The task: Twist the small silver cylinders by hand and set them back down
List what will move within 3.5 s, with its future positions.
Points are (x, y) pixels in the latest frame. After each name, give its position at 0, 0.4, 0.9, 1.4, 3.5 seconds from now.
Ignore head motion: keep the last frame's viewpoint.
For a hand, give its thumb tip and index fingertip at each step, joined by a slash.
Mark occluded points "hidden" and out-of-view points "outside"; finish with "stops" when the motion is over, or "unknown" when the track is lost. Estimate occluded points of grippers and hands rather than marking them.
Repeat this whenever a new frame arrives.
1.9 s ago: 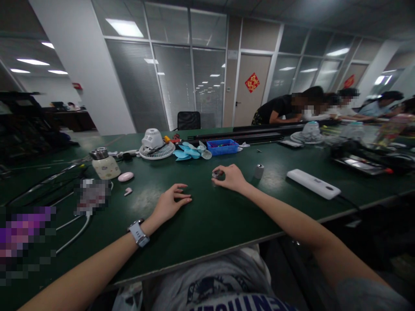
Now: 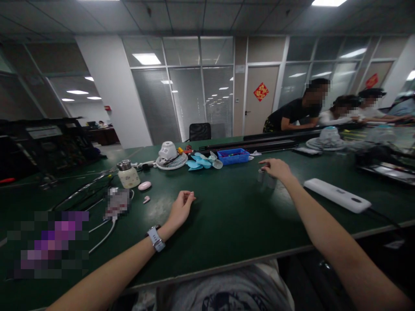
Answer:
larger silver cylinder: (271, 180) (271, 180) (270, 178) (216, 192) (278, 181)
left hand: (194, 193)/(193, 195) (194, 193)/(193, 195) (195, 194)/(193, 195) (202, 196)/(198, 190) (201, 202)/(198, 192)
right hand: (264, 167)/(260, 163) (262, 167)/(258, 164) (271, 182)/(270, 177) (214, 199)/(211, 185) (263, 172)/(264, 166)

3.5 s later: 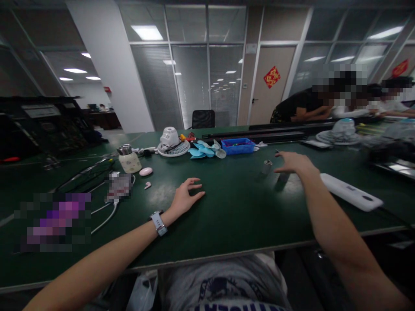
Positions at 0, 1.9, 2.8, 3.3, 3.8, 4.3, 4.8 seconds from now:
small silver cylinder: (267, 167) (267, 167) (212, 192) (211, 191) (221, 183) (266, 161) (265, 165)
left hand: (203, 191)/(199, 180) (192, 183)/(192, 183) (207, 189)/(203, 180) (202, 182)/(194, 174) (207, 197)/(204, 184) (196, 185)/(198, 183) (193, 184)/(193, 181)
right hand: (269, 164)/(270, 157) (277, 164)/(281, 157) (210, 200)/(206, 182) (211, 199)/(209, 181) (218, 190)/(216, 176) (262, 163)/(264, 160) (232, 172)/(229, 164)

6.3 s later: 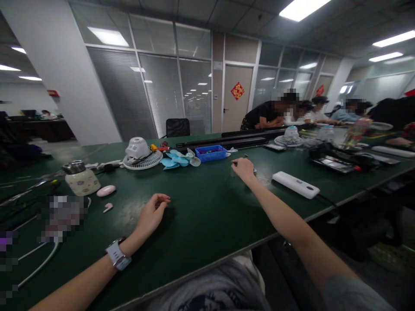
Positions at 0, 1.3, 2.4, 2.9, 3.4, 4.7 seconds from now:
larger silver cylinder: (254, 173) (254, 173) (182, 202) (179, 206) (181, 205) (250, 176)
left hand: (167, 201)/(168, 199) (167, 202)/(168, 200) (181, 201)/(176, 191) (178, 195)/(171, 191) (179, 208)/(178, 197) (161, 197)/(167, 198)
right hand: (234, 164)/(233, 162) (242, 171)/(244, 163) (181, 214)/(177, 190) (179, 220)/(175, 194) (180, 217)/(177, 201) (199, 187)/(195, 179)

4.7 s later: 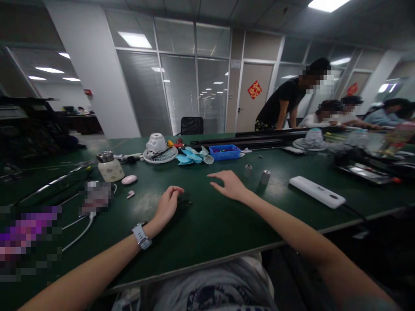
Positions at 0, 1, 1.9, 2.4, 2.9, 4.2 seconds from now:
small silver cylinder: (248, 170) (248, 170) (248, 170) (248, 170) (243, 171) (212, 184)
tiny metal screw: (191, 202) (267, 170) hidden hidden hidden hidden
left hand: (177, 191)/(182, 192) (178, 191)/(183, 193) (179, 192)/(183, 193) (179, 192)/(184, 193) (181, 192)/(186, 193) (193, 203)/(190, 193)
right hand: (213, 184)/(209, 176) (269, 168)/(270, 168) (265, 177)/(264, 171) (254, 175)/(255, 163) (234, 174)/(239, 171) (210, 188)/(213, 182)

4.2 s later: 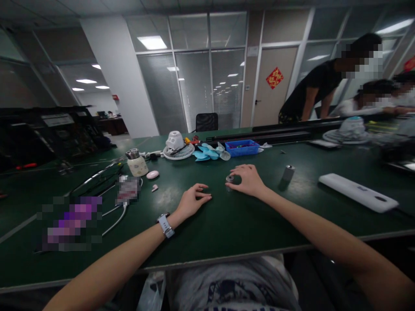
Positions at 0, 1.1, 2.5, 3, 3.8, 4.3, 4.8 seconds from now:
small silver cylinder: (231, 180) (276, 165) stops
larger silver cylinder: (288, 173) (288, 173) (287, 171) (233, 181) (215, 195) (247, 177) (268, 175)
left hand: (211, 198)/(208, 188) (193, 189)/(196, 192) (195, 189)/(199, 193) (204, 187)/(207, 188) (209, 190)/(205, 182) (211, 195)/(209, 184) (199, 188)/(204, 195)
right hand: (228, 184)/(231, 178) (219, 195)/(211, 196) (284, 174)/(283, 167) (230, 190)/(225, 176) (213, 206)/(210, 180) (245, 186)/(243, 176) unknown

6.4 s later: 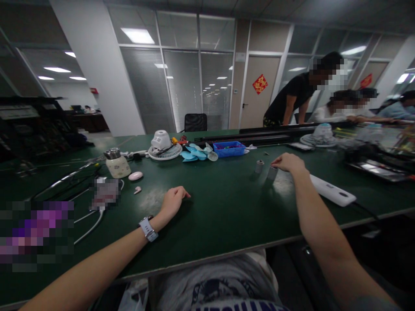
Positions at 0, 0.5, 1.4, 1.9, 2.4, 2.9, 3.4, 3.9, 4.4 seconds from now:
small silver cylinder: (259, 166) (259, 166) (208, 185) (200, 193) (200, 193) (257, 162) (261, 167) stops
tiny metal screw: (272, 165) hidden hidden hidden hidden (196, 199) (196, 199) (215, 176) (263, 160)
left hand: (183, 190)/(185, 199) (183, 190)/(183, 199) (192, 189)/(194, 186) (200, 189)/(193, 177) (196, 199)/(193, 183) (190, 191)/(190, 186) (184, 190)/(187, 188) stops
right hand: (273, 165)/(272, 164) (273, 172)/(267, 163) (210, 188)/(208, 180) (199, 204)/(198, 183) (200, 201)/(198, 189) (251, 166)/(255, 163) (212, 187)/(209, 178) (218, 177)/(217, 176) (266, 159)/(266, 161)

